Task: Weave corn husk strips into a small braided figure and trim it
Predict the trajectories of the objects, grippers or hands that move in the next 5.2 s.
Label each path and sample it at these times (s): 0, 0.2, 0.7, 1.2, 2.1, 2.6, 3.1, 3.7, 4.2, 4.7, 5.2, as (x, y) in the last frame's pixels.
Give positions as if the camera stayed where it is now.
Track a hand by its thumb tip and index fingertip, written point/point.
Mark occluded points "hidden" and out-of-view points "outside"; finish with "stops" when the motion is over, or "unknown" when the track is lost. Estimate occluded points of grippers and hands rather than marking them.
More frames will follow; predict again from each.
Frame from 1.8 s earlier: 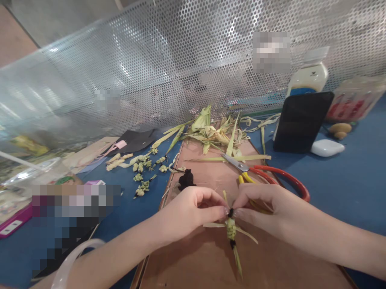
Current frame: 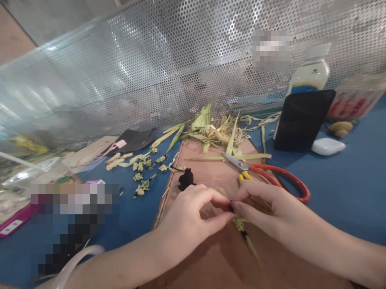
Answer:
braided corn husk figure with black thread: (239, 224) (235, 224) (228, 223) (229, 225) (229, 226) (230, 230) (231, 228) (231, 227) (231, 228) (230, 232) (231, 232)
left hand: (230, 214)/(229, 209) (226, 209)/(228, 208) (219, 207)/(225, 207) (220, 210)/(224, 209) (221, 211)/(227, 210) (225, 211)/(229, 214) (220, 208)/(228, 210) (224, 210)/(229, 211) (223, 210)/(227, 212) (226, 215)/(228, 217) (225, 214)/(227, 215)
right hand: (235, 204)/(240, 217) (235, 205)/(239, 218) (238, 206)/(236, 217) (240, 207)/(236, 218) (240, 207)/(238, 218) (239, 210)/(236, 219) (241, 209)/(239, 219) (239, 207)/(236, 218) (239, 208)/(237, 219) (241, 212)/(238, 221) (242, 213)/(235, 218)

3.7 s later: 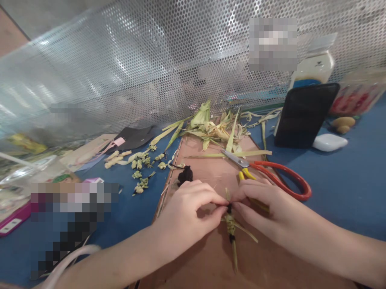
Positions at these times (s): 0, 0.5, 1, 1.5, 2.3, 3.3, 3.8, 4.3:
braided corn husk figure with black thread: (230, 225) (230, 225) (230, 230) (230, 229) (233, 231) (237, 233) (235, 232) (228, 228)
left hand: (224, 208)/(229, 208) (222, 207)/(227, 210) (226, 212)/(228, 215) (224, 211)/(227, 212) (226, 212)/(228, 215) (231, 221)/(229, 215) (231, 217)/(228, 214) (227, 214)/(234, 207)
right hand: (239, 205)/(236, 215) (239, 205)/(236, 217) (240, 210)/(238, 219) (242, 211)/(235, 216) (243, 208)/(240, 219) (244, 210)/(245, 219) (244, 210)/(244, 219) (244, 210)/(248, 220)

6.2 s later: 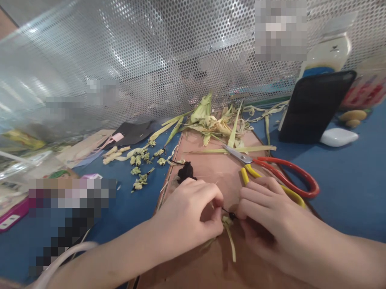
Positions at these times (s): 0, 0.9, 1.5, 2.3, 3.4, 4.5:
braided corn husk figure with black thread: (225, 222) (221, 226) (220, 228) (217, 211) (226, 221) (225, 215)
left hand: (215, 209)/(220, 211) (230, 216)/(227, 221) (222, 206)/(219, 214) (213, 192)/(211, 205) (229, 207)/(228, 209) (221, 199)/(214, 214)
right hand: (252, 220)/(251, 231) (248, 218)/(246, 230) (251, 220)/(250, 234) (249, 211)/(253, 227) (247, 200)/(242, 213) (256, 232)/(258, 242)

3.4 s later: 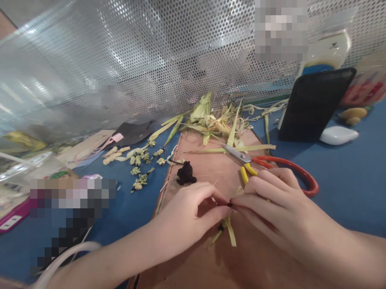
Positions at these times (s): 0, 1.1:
left hand: (228, 207)/(227, 208) (220, 199)/(213, 214)
right hand: (245, 200)/(240, 212) (254, 231)/(256, 241)

